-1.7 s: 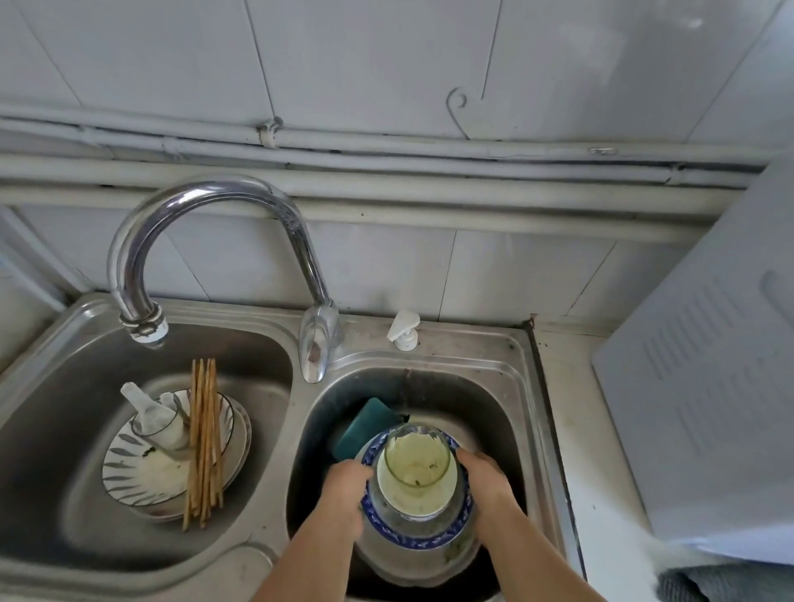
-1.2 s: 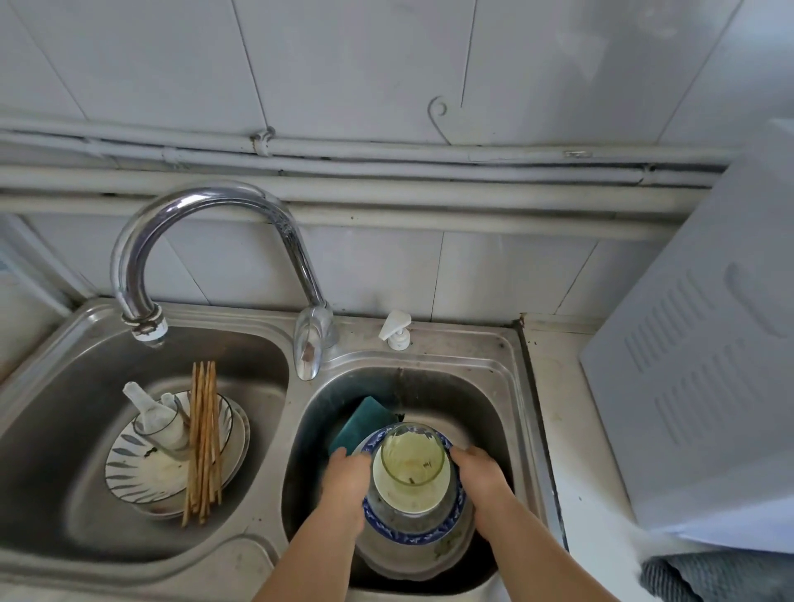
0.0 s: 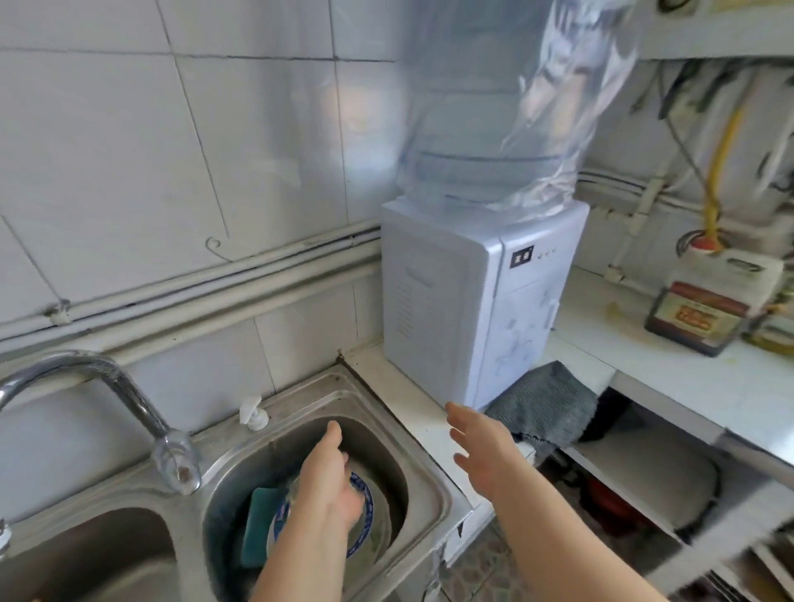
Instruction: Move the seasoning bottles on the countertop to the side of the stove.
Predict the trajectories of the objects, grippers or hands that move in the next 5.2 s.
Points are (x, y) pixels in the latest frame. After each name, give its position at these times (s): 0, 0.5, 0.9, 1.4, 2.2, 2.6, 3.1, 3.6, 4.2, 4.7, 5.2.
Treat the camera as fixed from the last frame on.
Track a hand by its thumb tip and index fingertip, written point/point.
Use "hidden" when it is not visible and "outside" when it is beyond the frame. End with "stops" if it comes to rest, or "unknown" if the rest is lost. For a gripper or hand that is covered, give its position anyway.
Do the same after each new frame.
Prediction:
plastic seasoning jug with red cap: (711, 298) (711, 298) (711, 298) (711, 298) (715, 298) (728, 306) outside outside outside outside hidden
left hand: (340, 424)/(344, 439) (479, 388)/(476, 401) (606, 377)/(594, 387) outside (773, 250)/(765, 251) outside/(779, 248) outside outside outside outside unknown
right hand: (447, 412)/(447, 412) (592, 406)/(588, 409) (721, 410)/(705, 412) outside outside outside outside outside outside outside unknown

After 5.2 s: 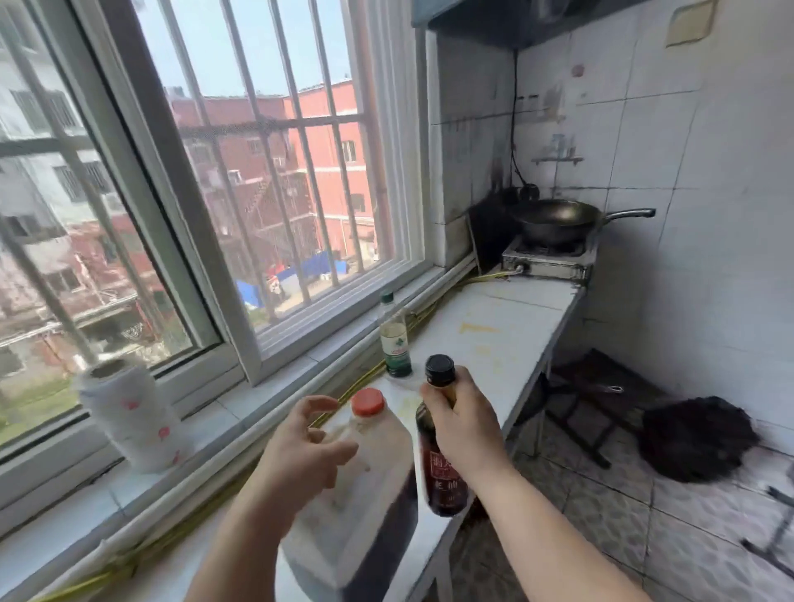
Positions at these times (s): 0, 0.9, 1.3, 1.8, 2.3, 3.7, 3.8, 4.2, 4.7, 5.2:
plastic seasoning jug with red cap: (356, 509) (493, 318) (494, 296) (498, 268) (488, 264) (481, 268) stops
dark soy sauce bottle with red label: (443, 449) (545, 320) (540, 301) (529, 278) (511, 280) stops
clear plastic bottle with green cap: (395, 339) (395, 339) (395, 339) (395, 339) (395, 339) (395, 339) (395, 339) (397, 339) (498, 290) (548, 263)
left hand: (352, 447)/(345, 407) (498, 280)/(493, 264) (496, 258)/(490, 245) (497, 234)/(489, 225) (492, 232)/(486, 222) (389, 271)/(387, 259) (373, 287)/(371, 276) (358, 315)/(354, 305) (442, 275)/(436, 269) (459, 269)/(460, 261)
right hand: (423, 378)/(431, 384) (539, 261)/(542, 266) (538, 242)/(540, 247) (531, 227)/(532, 231) (515, 230)/(518, 233) (426, 290)/(412, 283) (411, 298)/(396, 286) (390, 302)/(386, 297) (493, 258)/(492, 250) (543, 235)/(546, 231)

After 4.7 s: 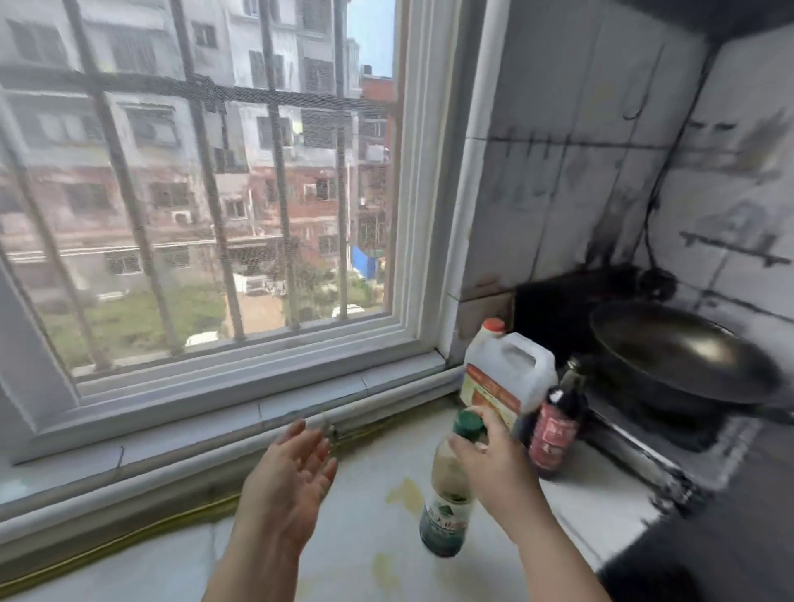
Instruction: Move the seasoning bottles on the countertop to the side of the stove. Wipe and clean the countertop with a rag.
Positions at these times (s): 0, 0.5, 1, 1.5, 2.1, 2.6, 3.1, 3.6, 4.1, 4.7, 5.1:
clear plastic bottle with green cap: (452, 489) (607, 462) (607, 463) (627, 463) hidden hidden hidden hidden hidden hidden hidden
left hand: (315, 436)/(315, 417) (372, 428)/(376, 416) (375, 428)/(379, 416) (305, 481)/(306, 465) outside unknown
right hand: (449, 436)/(453, 420) (612, 410)/(623, 403) (617, 407)/(647, 383) (483, 436)/(482, 426) (234, 554)/(207, 559) unknown

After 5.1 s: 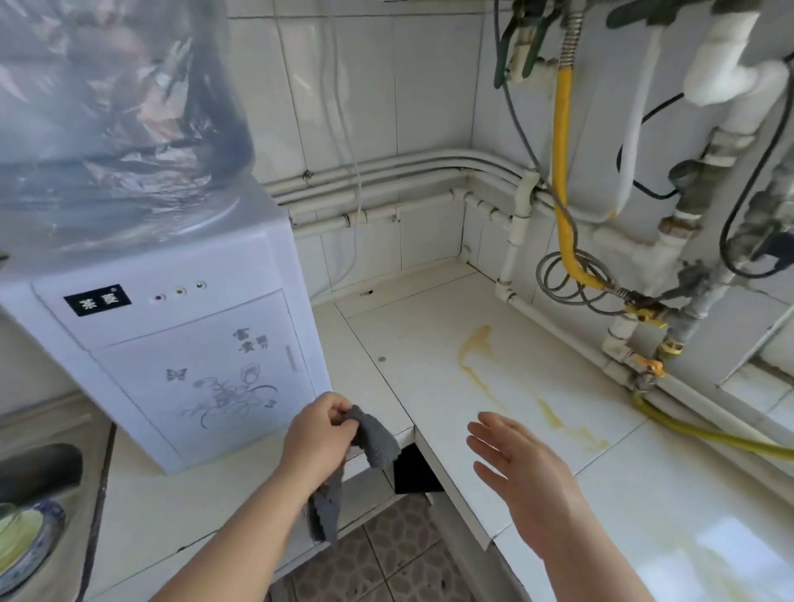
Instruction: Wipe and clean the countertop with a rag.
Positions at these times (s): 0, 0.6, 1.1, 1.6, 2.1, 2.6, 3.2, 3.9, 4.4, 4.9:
dark gray rag: (351, 457) (522, 323) (466, 393) (453, 358) (417, 325) (422, 289) (470, 280) (433, 294) (375, 310) (396, 335)
left hand: (352, 417)/(356, 412) (485, 352)/(501, 337) (408, 356)/(418, 346) (385, 330)/(384, 318) (377, 322)/(377, 310) (386, 301)/(378, 289) (387, 307)/(385, 287) (387, 326)/(375, 309) (360, 336)/(346, 317) (378, 321)/(377, 315)
right hand: (488, 423)/(474, 418) (530, 330)/(542, 292) (461, 372)/(480, 357) (428, 358)/(445, 341) (395, 321)/(403, 332) (404, 289)/(411, 277) (452, 277)/(466, 269) (414, 295)/(426, 283) (365, 319)/(361, 304) (371, 348)/(369, 333)

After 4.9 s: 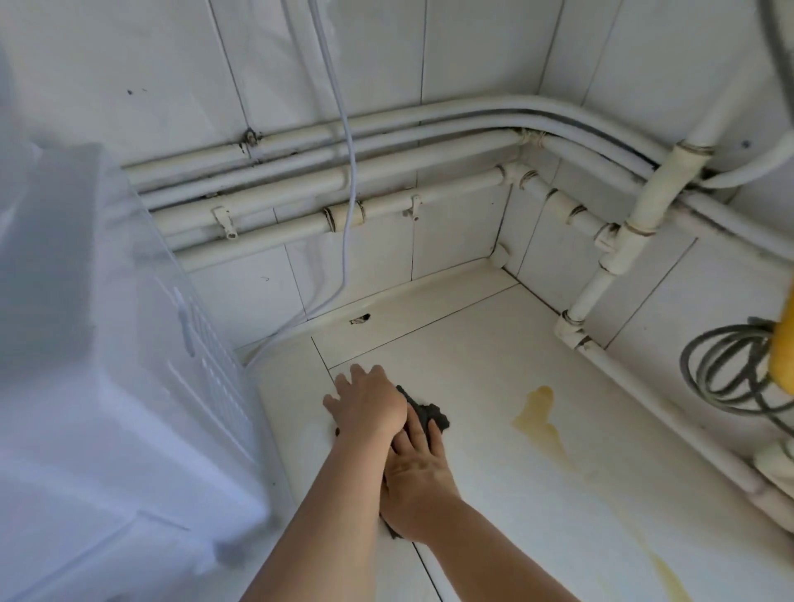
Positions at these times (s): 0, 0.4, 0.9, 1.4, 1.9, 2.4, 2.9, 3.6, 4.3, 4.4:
dark gray rag: (412, 428) (404, 411) (470, 406) (638, 468) (568, 375) (720, 527) (602, 447) (633, 399) (674, 413) (646, 390)
left hand: (381, 391)/(377, 371) (349, 403)/(339, 380) (378, 422)/(372, 378) (456, 429)/(459, 385) (461, 411)/(466, 371) stops
right hand: (371, 473)/(366, 411) (366, 432)/(373, 391) (445, 414)/(456, 377) (594, 456)/(620, 430) (542, 371)/(561, 348) (677, 505)/(711, 487) (579, 448)/(595, 413) (616, 420)/(631, 374) (641, 419)/(682, 382) (621, 403)/(654, 361)

